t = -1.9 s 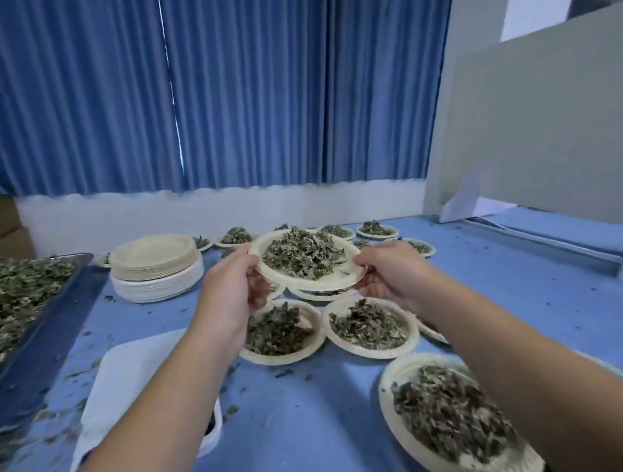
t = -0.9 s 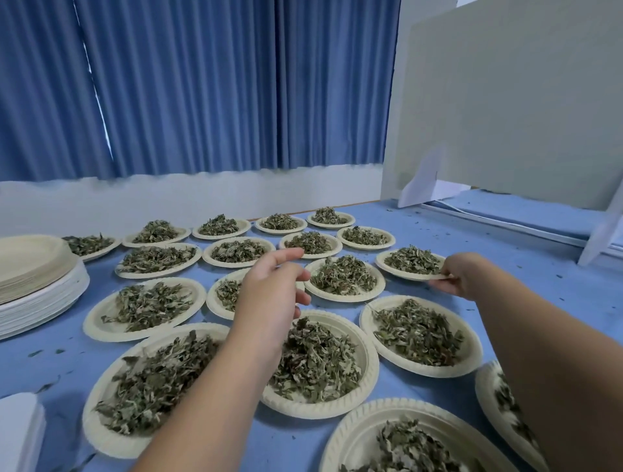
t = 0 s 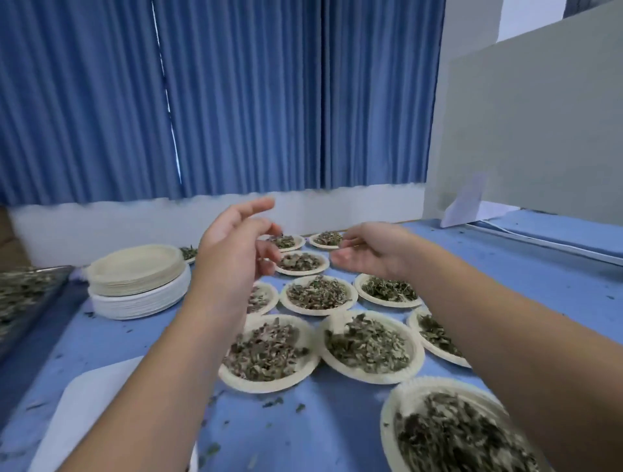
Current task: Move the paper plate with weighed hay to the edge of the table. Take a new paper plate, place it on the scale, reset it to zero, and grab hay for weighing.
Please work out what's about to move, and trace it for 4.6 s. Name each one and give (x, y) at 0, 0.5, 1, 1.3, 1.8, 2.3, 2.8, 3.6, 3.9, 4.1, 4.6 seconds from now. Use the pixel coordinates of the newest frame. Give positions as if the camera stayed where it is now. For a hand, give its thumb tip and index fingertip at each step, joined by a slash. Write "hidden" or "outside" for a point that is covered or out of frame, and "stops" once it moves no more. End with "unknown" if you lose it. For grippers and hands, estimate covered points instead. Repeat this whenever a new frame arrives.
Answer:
paper plate with hay: (413, 281) (378, 286) hidden hidden hidden hidden hidden hidden hidden hidden hidden
beige paper plate: (135, 263) (135, 263) (135, 263) (134, 261) (132, 262) (125, 254) (108, 318) (121, 394) (111, 398) stops
left hand: (266, 224)/(278, 207) (19, 368)/(36, 352) (22, 381)/(37, 364) (32, 377)/(43, 362) (27, 376)/(38, 361) (28, 374)/(41, 358) outside/(11, 355) outside outside outside outside
right hand: (344, 241)/(345, 244) (152, 280)/(150, 284) (126, 276)/(125, 279) (133, 275)/(122, 281) (122, 271)/(124, 281) (118, 261)/(122, 267) (105, 352)/(98, 352) (141, 419)/(121, 420) (145, 379)/(128, 397) (155, 367)/(141, 390) (159, 363)/(151, 385)

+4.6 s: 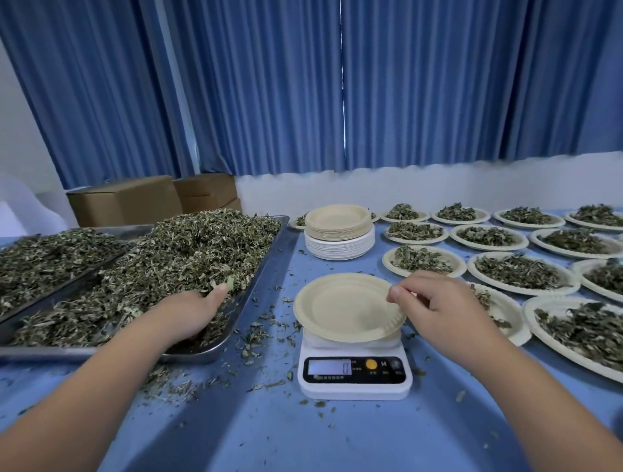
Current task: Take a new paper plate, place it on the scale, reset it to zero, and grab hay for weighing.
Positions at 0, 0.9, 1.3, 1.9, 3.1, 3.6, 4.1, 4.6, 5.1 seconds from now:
handful of hay: hidden hidden hidden (316, 272) (337, 305) stops
handful of hay: hidden hidden hidden hidden hidden (211, 270) (202, 273) (220, 244) (357, 246)
left hand: (228, 282)/(200, 297) (235, 324)/(201, 357) (234, 319)/(213, 344) (333, 240)/(326, 265) (217, 291)/(211, 269) (213, 266)/(213, 263) (204, 285)/(207, 279) (233, 255)/(236, 253) (373, 249)/(374, 242)
right hand: (392, 290)/(386, 304) (395, 287)/(390, 305) (397, 286)/(391, 304) (397, 286)/(392, 306) (399, 278)/(391, 294) (399, 280)/(392, 298) (403, 281)/(395, 299) (404, 278)/(397, 298) (410, 277)/(403, 298)

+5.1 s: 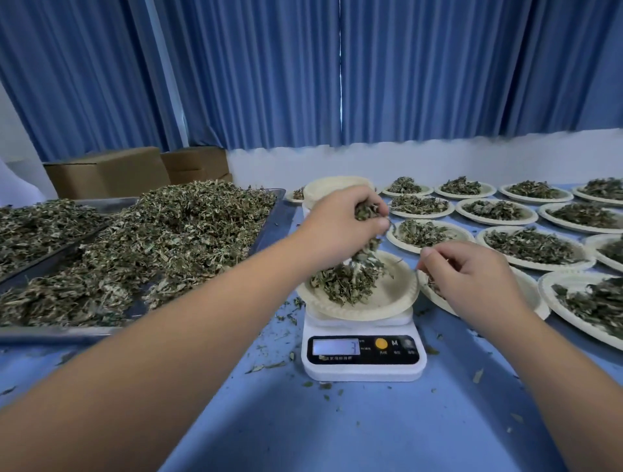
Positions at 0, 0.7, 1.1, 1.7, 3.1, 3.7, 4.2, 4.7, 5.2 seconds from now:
pinch of hay: hidden hidden hidden hidden (233, 251) (342, 250) hidden hidden hidden
left hand: (386, 219)/(387, 211) (322, 211)/(322, 216) (244, 257)/(240, 251) (207, 292)/(231, 283) (236, 246)/(242, 246) (337, 230)/(354, 221) (241, 253)/(253, 246) (221, 281)/(224, 263) (210, 287)/(219, 277)

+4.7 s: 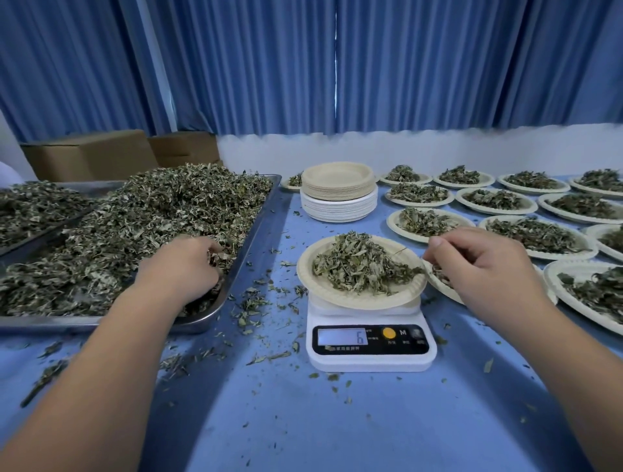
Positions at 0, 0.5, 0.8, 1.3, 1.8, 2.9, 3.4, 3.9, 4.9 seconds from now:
pinch of hay: hidden hidden hidden (216, 272) (207, 239) (224, 206) (354, 216) hidden hidden
left hand: (217, 268)/(220, 250) (205, 275)/(215, 264) (201, 264)/(222, 252) (203, 279)/(224, 275) (209, 239)/(223, 233) (235, 206)/(247, 197) (358, 214)/(378, 205) (365, 216)/(386, 202) (293, 231)/(297, 235)
right hand: (431, 241)/(424, 261) (430, 242)/(423, 264) (430, 242)/(423, 264) (429, 241)/(422, 265) (433, 241)/(425, 265) (430, 238)/(424, 263) (433, 236)/(427, 259) (434, 235)/(428, 261) (425, 256)/(427, 265)

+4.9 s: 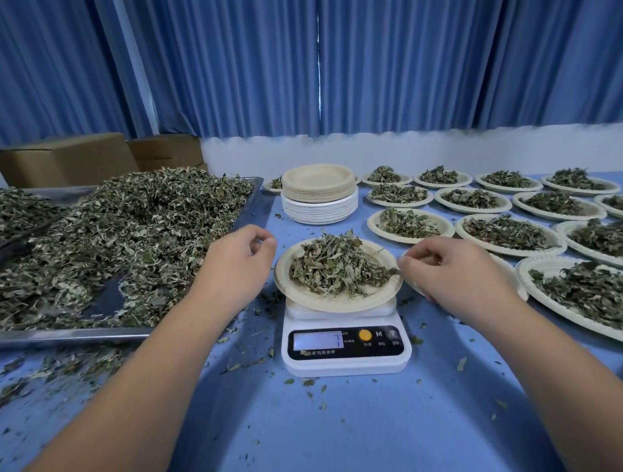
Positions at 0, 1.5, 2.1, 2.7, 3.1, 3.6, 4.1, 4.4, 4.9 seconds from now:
small clump of hay: hidden hidden hidden (345, 246) (349, 226) (315, 208) (207, 214) hidden hidden
left hand: (269, 235)/(274, 239) (280, 231)/(288, 230) (353, 233)/(353, 223) (346, 254)/(363, 242) (356, 235)/(362, 230) (318, 208)/(331, 202) (217, 211)/(229, 206) (209, 247)/(210, 223) (258, 231)/(264, 220)
right hand: (400, 256)/(402, 266) (397, 249)/(392, 266) (397, 247)/(395, 265) (397, 248)/(393, 266) (395, 248)/(394, 268) stops

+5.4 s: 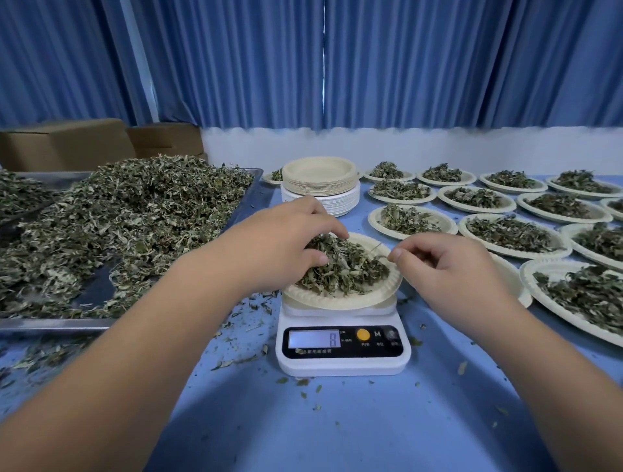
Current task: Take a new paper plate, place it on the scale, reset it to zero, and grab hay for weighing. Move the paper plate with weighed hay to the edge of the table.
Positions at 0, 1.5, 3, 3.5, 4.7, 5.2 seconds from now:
beige paper plate: (340, 272) (340, 272) (340, 272) (340, 272) (344, 257) (432, 231)
small clump of hay: (328, 244) (303, 206) hidden hidden hidden hidden
left hand: (331, 255)/(350, 232) (285, 204)/(292, 197) (205, 238)/(190, 252) (176, 266)/(198, 259) (279, 231)/(281, 255) (355, 218)/(365, 198)
right hand: (394, 251)/(391, 268) (398, 250)/(393, 266) (399, 251)/(393, 267) (399, 251)/(393, 266) (402, 245)/(397, 254) (501, 240)/(485, 236)

